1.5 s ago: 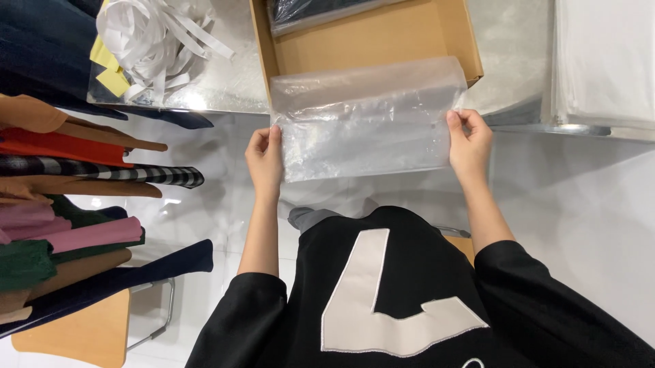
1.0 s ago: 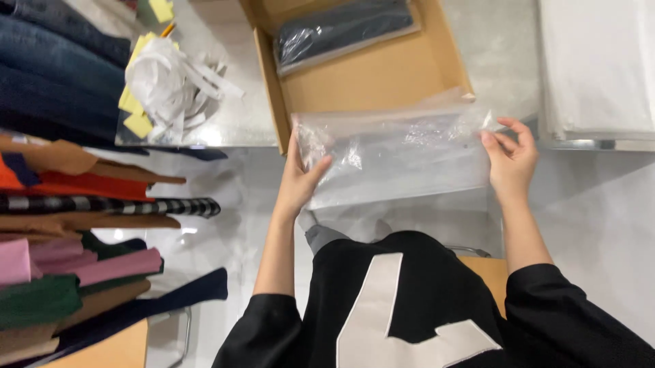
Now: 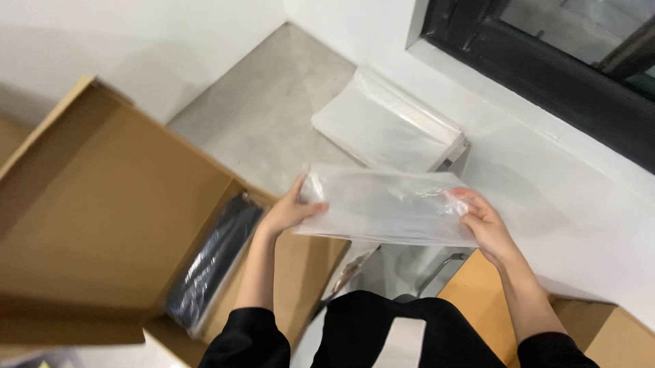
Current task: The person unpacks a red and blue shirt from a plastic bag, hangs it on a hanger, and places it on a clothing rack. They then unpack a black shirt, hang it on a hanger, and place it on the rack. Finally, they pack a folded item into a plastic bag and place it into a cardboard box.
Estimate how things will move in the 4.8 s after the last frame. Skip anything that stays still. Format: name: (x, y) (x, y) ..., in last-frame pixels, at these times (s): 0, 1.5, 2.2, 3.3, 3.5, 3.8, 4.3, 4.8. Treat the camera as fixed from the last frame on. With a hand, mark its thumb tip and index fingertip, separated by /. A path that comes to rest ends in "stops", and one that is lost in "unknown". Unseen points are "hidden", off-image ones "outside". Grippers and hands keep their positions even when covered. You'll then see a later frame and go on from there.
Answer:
clear plastic bag: (387, 206) (374, 139) (392, 129) (391, 122) (390, 122) (390, 121) (394, 124) (391, 127)
left hand: (332, 207)/(309, 170) (333, 157)/(333, 163) (350, 146)/(340, 144) (405, 128)/(388, 121) (404, 132)/(387, 120) (409, 133)/(387, 119) (405, 151)/(376, 136) (392, 148)/(364, 130)
right hand: (460, 222)/(453, 193) (433, 135)/(428, 127) (457, 142)/(457, 127) (389, 117)/(381, 105) (390, 116)/(384, 106) (403, 131)/(398, 113) (414, 135)/(408, 116) (387, 111)/(378, 94)

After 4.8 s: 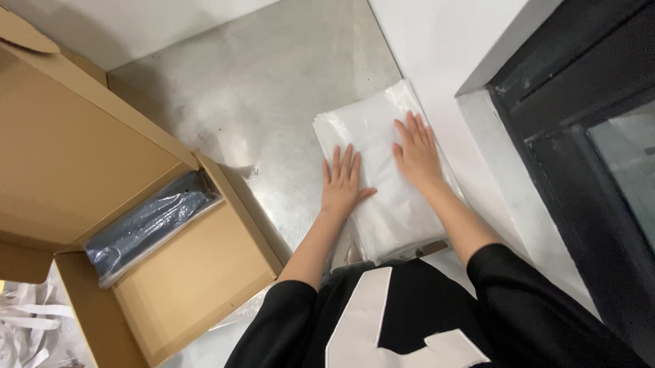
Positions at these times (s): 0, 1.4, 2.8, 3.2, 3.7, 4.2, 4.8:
clear plastic bag: (387, 169) (383, 170) (422, 159) stops
clear plastic zip bag: (154, 227) (154, 227) (159, 224) (143, 222) (150, 243) (145, 274) (169, 334)
black printed T-shirt: (152, 223) (152, 223) (177, 210) (173, 200) (192, 218) stops
left hand: (376, 191)/(358, 155) (344, 176)/(338, 148) (136, 285)/(104, 268) (95, 273)/(69, 256) (60, 268)/(52, 260) (54, 306)/(54, 284) outside/(70, 365)
right hand: (395, 145)/(395, 121) (373, 112)/(372, 95) (225, 213)/(191, 190) (203, 202)/(179, 173) (203, 195)/(201, 179) (204, 224)/(208, 209) (261, 319)/(268, 297)

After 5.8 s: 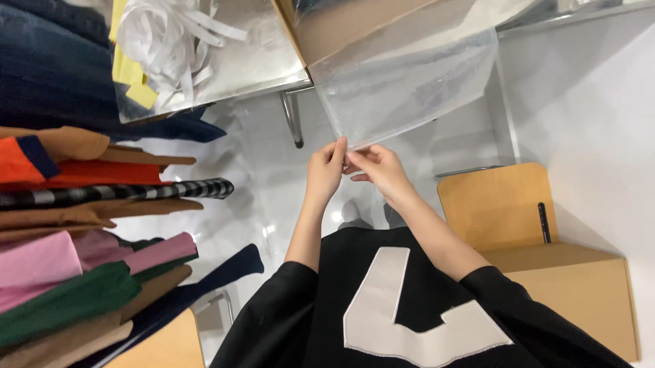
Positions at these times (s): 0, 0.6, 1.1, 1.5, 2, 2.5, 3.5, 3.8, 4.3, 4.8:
clear plastic zip bag: (399, 63) (395, 63) (404, 65) (401, 66) (407, 53) (422, 46) (427, 38) (436, 26) (433, 29) outside
left hand: (344, 138)/(349, 160) (337, 137)/(340, 162) (364, 130)/(355, 110) (406, 131)/(411, 116) (386, 24)/(379, 27) outside/(379, 3) outside outside outside outside
right hand: (348, 154)/(350, 152) (369, 137)/(368, 139) (460, 106)/(459, 119) (458, 117)/(456, 129) (462, 105)/(470, 135) (370, 15)/(379, 2) outside outside outside outside

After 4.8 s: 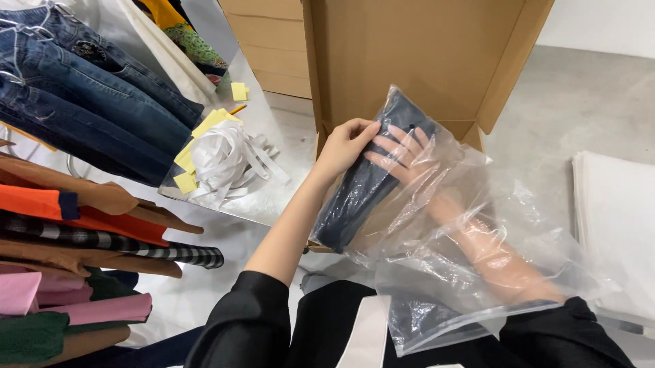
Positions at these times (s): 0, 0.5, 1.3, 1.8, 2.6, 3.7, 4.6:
clear plastic zip bag: (455, 230) (419, 168) (373, 158) (283, 260) stops
black printed T-shirt: (370, 172) (382, 159) (549, 163) (466, 119) (183, 281) outside outside
left hand: (382, 125)/(381, 125) (285, 111)/(290, 118) (271, 116)/(257, 102) (349, 122)/(350, 111) (123, 301)/(103, 302) outside outside
right hand: (392, 168)/(365, 157) (405, 145)/(382, 130) (571, 200)/(584, 193) (503, 168)/(516, 157) (243, 259)/(223, 240) outside outside

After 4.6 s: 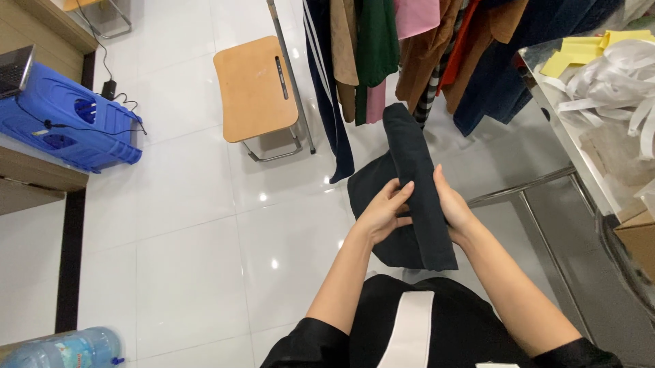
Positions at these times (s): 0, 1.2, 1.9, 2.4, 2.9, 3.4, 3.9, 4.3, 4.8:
black printed T-shirt: (411, 194) (405, 209) (408, 200) (405, 209) (385, 197) (396, 202) (409, 164) (426, 141) (440, 113)
left hand: (416, 182)/(415, 181) (396, 195)/(392, 168) (398, 186)/(414, 170) (428, 200)/(417, 178) (386, 185)/(404, 165) (388, 137)/(394, 131) (421, 116)/(438, 104) (449, 91)/(442, 59) (394, 25)/(398, 19)
right hand: (437, 169)/(411, 182) (405, 185)/(398, 186) (417, 173)/(403, 178) (426, 171)/(410, 162) (410, 185)/(427, 150) (407, 169)/(420, 174) (438, 114)/(438, 103) (446, 101)/(463, 68) (502, 49)/(502, 34)

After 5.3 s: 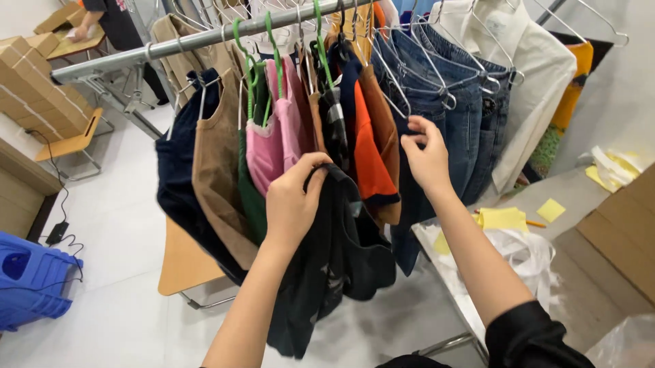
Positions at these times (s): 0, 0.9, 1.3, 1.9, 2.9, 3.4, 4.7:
black printed T-shirt: (333, 250) (378, 193) (371, 251) outside outside outside outside
silver wire hanger: (389, 72) (412, 59) (409, 138) (261, 302) (245, 362) (259, 354) outside
left hand: (326, 169)/(333, 161) (355, 126)/(358, 121) (351, 191)/(357, 187) (214, 347)/(219, 336) outside outside outside
right hand: (405, 138)/(410, 119) (430, 110)/(417, 102) (451, 224)/(428, 215) outside (247, 353)/outside (259, 318)/(270, 343) outside

